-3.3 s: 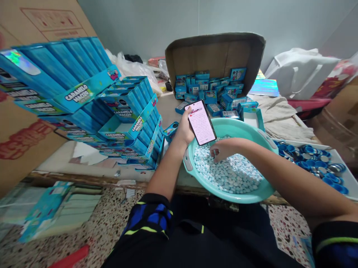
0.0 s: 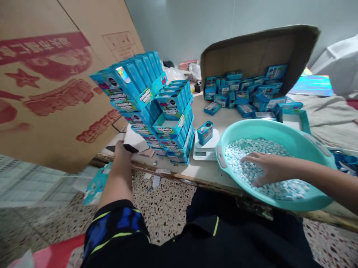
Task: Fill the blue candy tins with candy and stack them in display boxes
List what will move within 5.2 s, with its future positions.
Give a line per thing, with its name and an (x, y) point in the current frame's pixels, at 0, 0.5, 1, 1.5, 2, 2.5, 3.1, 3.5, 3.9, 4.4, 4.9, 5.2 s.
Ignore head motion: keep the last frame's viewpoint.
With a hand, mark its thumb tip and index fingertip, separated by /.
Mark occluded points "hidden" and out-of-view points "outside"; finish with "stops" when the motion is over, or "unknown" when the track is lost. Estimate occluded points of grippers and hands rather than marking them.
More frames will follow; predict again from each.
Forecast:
blue candy tin: (205, 132) (205, 132) (205, 132) (217, 113) (246, 127) (250, 131) (252, 132) (252, 131) (251, 131) stops
handful of white and blue candies: hidden hidden hidden (243, 133) (275, 98) (266, 112) (263, 114) (265, 114) stops
right hand: (254, 187)/(240, 163) (251, 183)/(241, 167) (253, 181)/(242, 171) (241, 138)/(248, 139) (272, 84)/(270, 91) (261, 98)/(258, 105) (259, 101)/(258, 108) (263, 98)/(261, 107) (262, 101)/(262, 108) (264, 99)/(264, 106) stops

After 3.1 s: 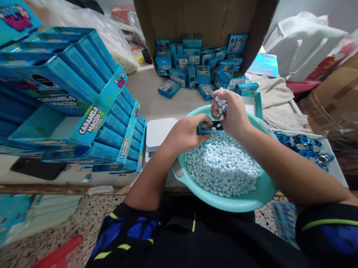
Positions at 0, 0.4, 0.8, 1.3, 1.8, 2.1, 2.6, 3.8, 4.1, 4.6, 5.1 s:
blue candy tin: (210, 128) (210, 127) (208, 127) (208, 124) (208, 125) (208, 124) (207, 124) (205, 122) stops
handful of white and blue candies: (220, 106) (223, 106) (221, 105) (224, 102) (223, 103) (224, 103) (222, 104) (224, 101) (223, 101) (220, 100) (224, 100)
left hand: (210, 137)/(211, 127) (211, 135)/(213, 127) (210, 134)/(213, 125) (208, 130)/(212, 129) (211, 132)/(216, 127) (212, 133)/(216, 126) (210, 131)/(215, 124) (207, 128)/(209, 119) (207, 129)/(210, 119) (207, 129)/(209, 118) (205, 126)/(206, 117)
right hand: (216, 88)/(215, 97) (220, 83)/(218, 96) (218, 88)/(219, 98) (221, 85)/(222, 95) (220, 86)/(220, 96) (222, 87)/(221, 95) (222, 87)/(220, 96) (225, 85)/(224, 95) (224, 85)/(224, 96) (223, 87)/(224, 96) (225, 86)/(227, 95)

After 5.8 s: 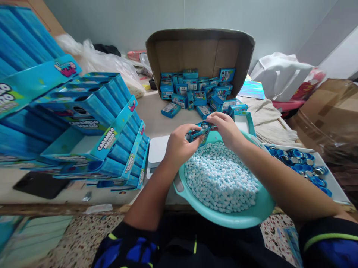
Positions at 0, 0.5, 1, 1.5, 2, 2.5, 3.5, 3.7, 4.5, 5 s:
blue candy tin: (200, 132) (201, 136) (189, 129) (157, 138) (156, 145) (156, 145) (159, 141) (169, 136) (174, 133) (178, 140)
left hand: (203, 137)/(201, 130) (206, 142)/(204, 136) (196, 134)/(192, 129) (161, 139)/(155, 141) (154, 135)/(153, 134) (150, 134)/(150, 134) (163, 144)/(153, 127) (168, 143)/(166, 127) (178, 149)/(189, 144) (174, 148)/(179, 131)
right hand: (207, 119)/(209, 122) (203, 130)/(203, 124) unknown

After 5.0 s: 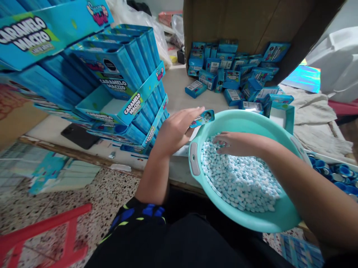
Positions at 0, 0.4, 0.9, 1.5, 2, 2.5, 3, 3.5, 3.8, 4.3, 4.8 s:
blue candy tin: (201, 119) (184, 122) (183, 124) (183, 124) (183, 123) (194, 113) (199, 115) (183, 115) (182, 116) stops
left hand: (195, 127)/(205, 109) (182, 126)/(185, 108) (180, 113)/(179, 98) (176, 109)/(173, 100) (185, 125)/(178, 103) (197, 127)/(209, 121) (194, 123)/(198, 104) (181, 119)/(180, 107) (184, 116)/(181, 103) (175, 108)/(170, 97) (172, 107)/(168, 97)
right hand: (216, 151)/(212, 145) (215, 161)/(211, 150) (221, 154)/(216, 154) (223, 153)/(219, 155) (221, 155)/(219, 154) (220, 154)/(218, 154) (219, 154)/(218, 154) (219, 162)/(216, 153) (221, 159)/(216, 154) (222, 153)/(219, 151) (217, 146)/(224, 149)

